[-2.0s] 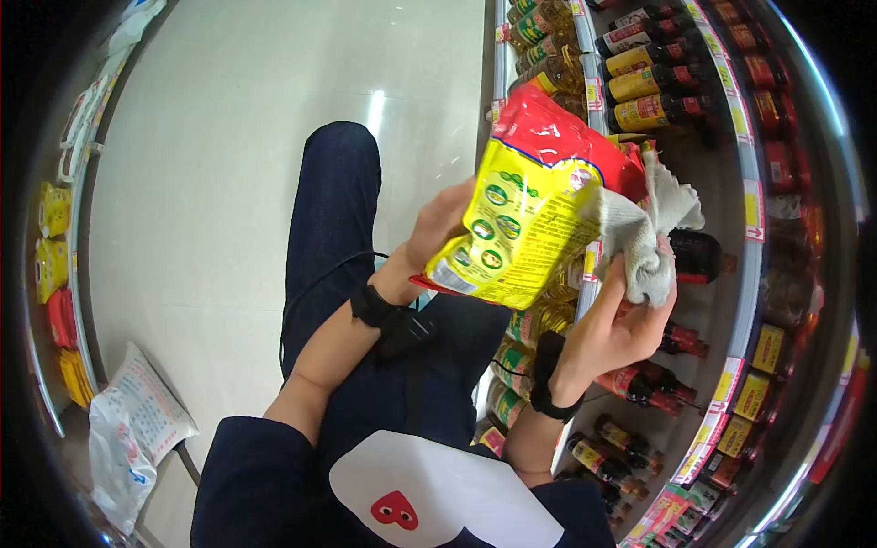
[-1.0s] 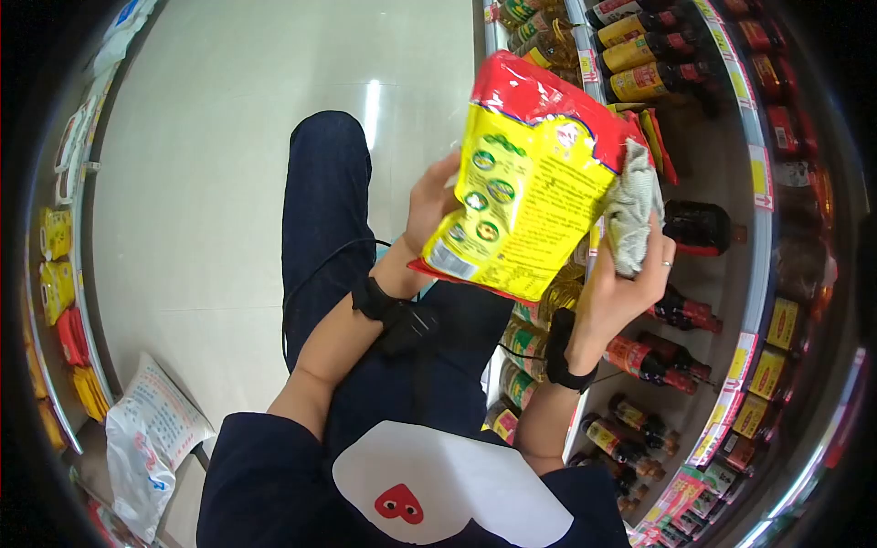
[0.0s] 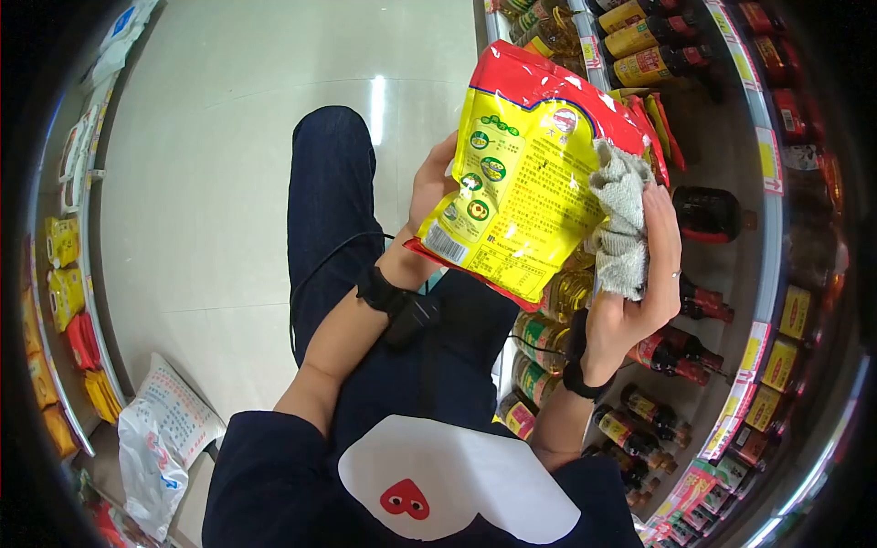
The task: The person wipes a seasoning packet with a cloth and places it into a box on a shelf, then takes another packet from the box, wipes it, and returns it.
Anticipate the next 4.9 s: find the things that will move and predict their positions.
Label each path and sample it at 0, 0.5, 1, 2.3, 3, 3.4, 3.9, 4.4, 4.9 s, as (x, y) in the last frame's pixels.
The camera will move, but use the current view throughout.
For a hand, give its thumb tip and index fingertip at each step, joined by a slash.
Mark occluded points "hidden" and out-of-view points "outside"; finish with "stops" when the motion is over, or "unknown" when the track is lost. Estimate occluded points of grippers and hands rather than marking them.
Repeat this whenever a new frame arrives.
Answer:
yellow and red seasoning packet: (532, 173) (530, 175) (526, 174) (530, 201) (521, 183) (527, 166) (523, 166) (523, 164) (536, 193)
gray cleaning cloth: (619, 219) (601, 210) (591, 204) (533, 168) (508, 179) (505, 235) (514, 260) (501, 250) (618, 239)
left hand: (448, 131)/(506, 124) (449, 130)/(509, 125) (453, 131)/(509, 127) (498, 152)/(553, 167) (476, 139)/(533, 153) (484, 140)/(518, 146) (464, 138)/(525, 153) (476, 143)/(531, 149) (476, 147)/(543, 159)
right hand: (626, 259)/(649, 191) (601, 248)/(623, 182) (579, 243)/(613, 179) (546, 220)/(551, 147) (528, 237)/(517, 173) (535, 280)/(523, 228) (504, 299)/(505, 251) (505, 291)/(507, 238) (612, 271)/(631, 231)

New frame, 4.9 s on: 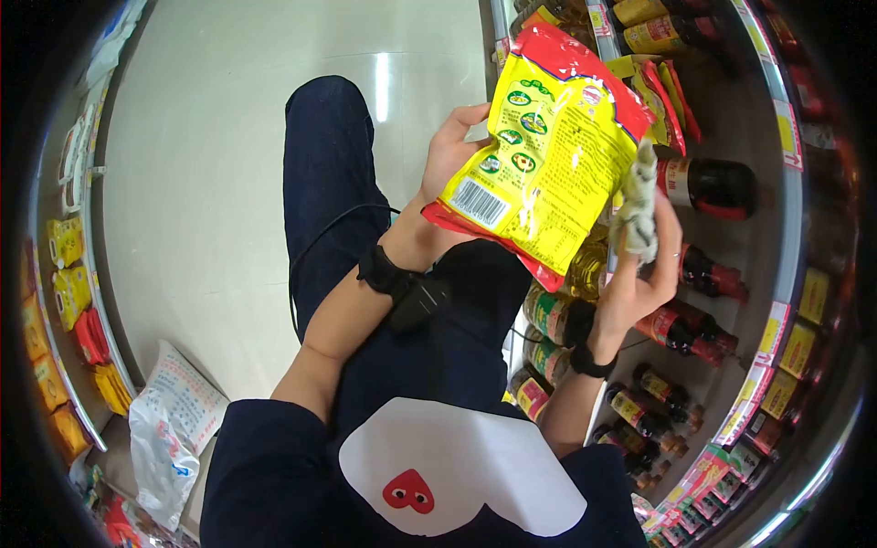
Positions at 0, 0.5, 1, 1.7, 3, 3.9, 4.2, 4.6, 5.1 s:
yellow and red seasoning packet: (548, 151) (536, 129) (550, 181) (556, 169) (541, 134) (539, 137) (544, 210) (549, 148) (531, 193)
gray cleaning cloth: (637, 203) (526, 240) (579, 190) (515, 223) (515, 256) (574, 232) (624, 179) (514, 213) (568, 173)
left hand: (481, 103)/(554, 115) (485, 105)/(525, 97) (511, 139)/(545, 149) (510, 135)/(535, 125) (475, 110)/(515, 99) (474, 104)/(539, 111) (533, 151)/(580, 173) (498, 136)/(517, 115) (512, 129)/(565, 154)
right hand: (631, 238)/(651, 194) (532, 280)/(547, 224) (570, 241)/(594, 176) (533, 264)/(532, 204) (508, 292)/(526, 243) (558, 248)/(586, 212) (610, 205)/(632, 163) (514, 266)/(513, 214) (558, 212)/(571, 159)

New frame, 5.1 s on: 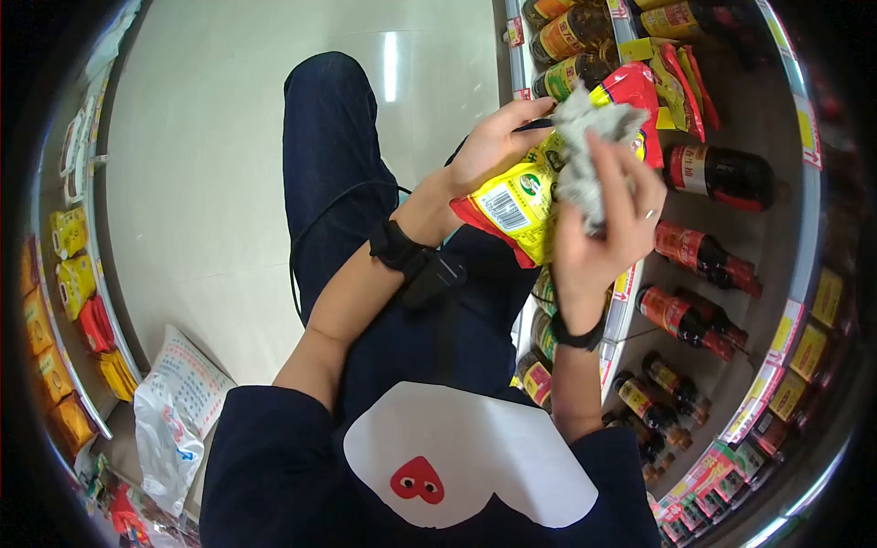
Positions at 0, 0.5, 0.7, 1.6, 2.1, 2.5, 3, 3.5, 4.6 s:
yellow and red seasoning packet: (548, 171) (551, 187) (554, 189) (563, 119) (562, 121) (581, 166) (550, 139) (564, 135) (557, 156)
gray cleaning cloth: (589, 151) (606, 150) (642, 140) (557, 232) (557, 234) (678, 201) (571, 229) (516, 233) (626, 174)
left hand: (529, 104)/(585, 132) (538, 146)/(565, 122) (536, 120)/(575, 144) (495, 77)/(558, 85) (529, 107)/(564, 81) (531, 139)/(525, 91) (496, 109)/(505, 70) (505, 132)/(522, 97) (516, 112)/(558, 132)
right hand: (577, 192)/(593, 136) (608, 179)/(628, 132) (641, 158)/(669, 116) (539, 251)/(566, 212) (543, 260)/(571, 219) (667, 213)/(699, 198) (550, 264)/(577, 215) (516, 274)/(521, 223) (625, 177)/(639, 166)

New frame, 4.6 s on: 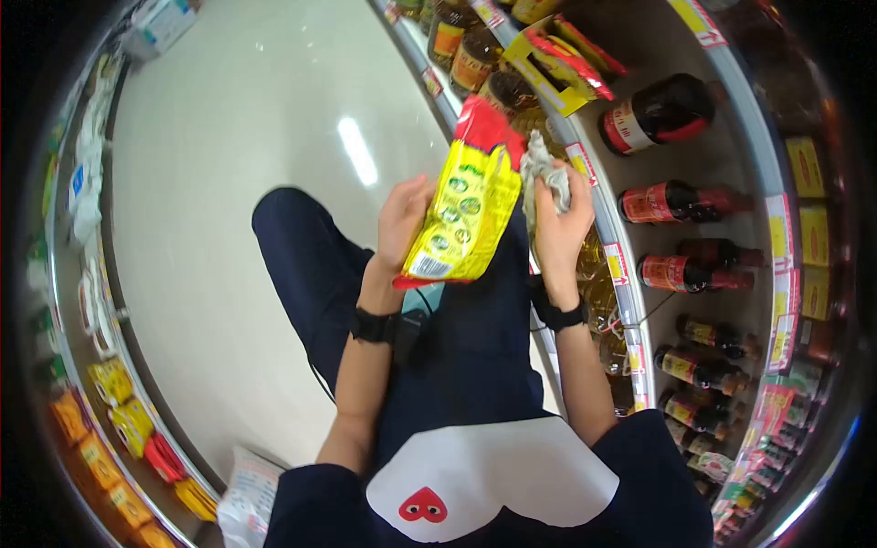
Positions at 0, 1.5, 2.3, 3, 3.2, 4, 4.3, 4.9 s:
yellow and red seasoning packet: (470, 199) outside (577, 27) (603, 38) (605, 32) (581, 48) stops
gray cleaning cloth: (543, 178) (591, 202) (590, 273) (568, 252) (572, 260) stops
left hand: (417, 182)/(463, 177) (641, 25)/outside (617, 30)/(611, 35) (593, 15)/(599, 7) (593, 7)/(606, 10) (533, 35)/(522, 33) (526, 36)/(522, 46) (511, 42)/(518, 47)
right hand: (542, 181)/(550, 163) (616, 184)/(594, 178) (606, 258)/(591, 249) (584, 239)/(569, 236) (586, 245)/(572, 241) stops

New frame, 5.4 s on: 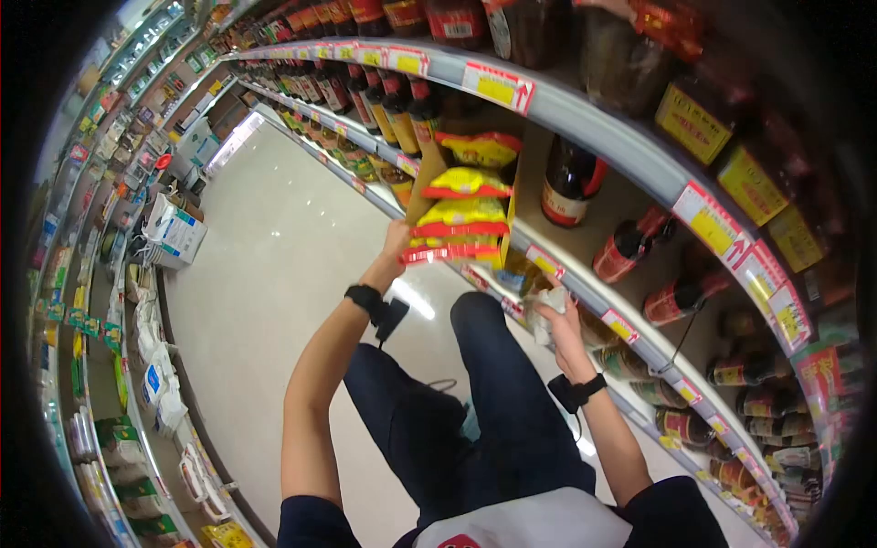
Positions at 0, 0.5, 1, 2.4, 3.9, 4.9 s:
yellow and red seasoning packet: (467, 182) (455, 259) (372, 307) outside outside outside
gray cleaning cloth: (545, 311) (508, 367) hidden hidden outside outside
yellow cardboard box of seasoning packets: (463, 199) (450, 273) (374, 320) hidden outside outside
left hand: (418, 226)/(428, 221) (405, 309)/(410, 301) (332, 364)/(328, 346) unknown
right hand: (539, 303)/(543, 284) (514, 320)/(496, 327) (413, 341)/(416, 346) unknown

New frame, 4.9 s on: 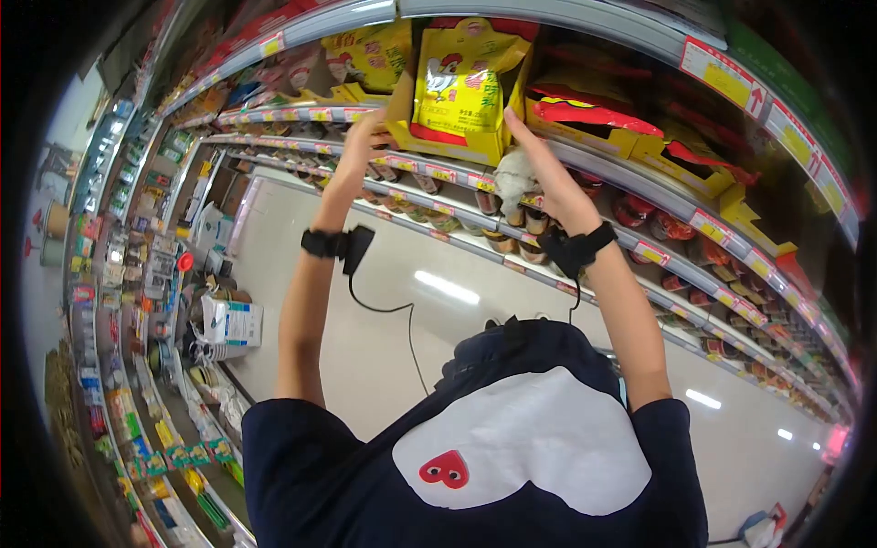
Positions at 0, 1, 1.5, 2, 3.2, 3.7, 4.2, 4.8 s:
gray cleaning cloth: (515, 178) (534, 277) (551, 386) (590, 433) hidden (633, 353) (623, 310) (618, 299)
yellow cardboard box of spouted pouches: (459, 93) (491, 166) (458, 305) (500, 392) (533, 349) (610, 321) (615, 280) (624, 271)
left hand: (380, 113)/(390, 116) (398, 258)/(413, 228) (435, 395)/(432, 363) (521, 466)/(513, 446) (536, 372)/(517, 363) (586, 351)/(578, 337) (594, 300)/(595, 287) (601, 267)/(593, 251)
right hand: (513, 108)/(501, 128) (512, 248)/(508, 244) (525, 370)/(523, 345) (576, 431)/(561, 407) (540, 362)/(529, 350) (626, 343)/(618, 329) (622, 294)/(614, 293) (623, 280)/(617, 278)

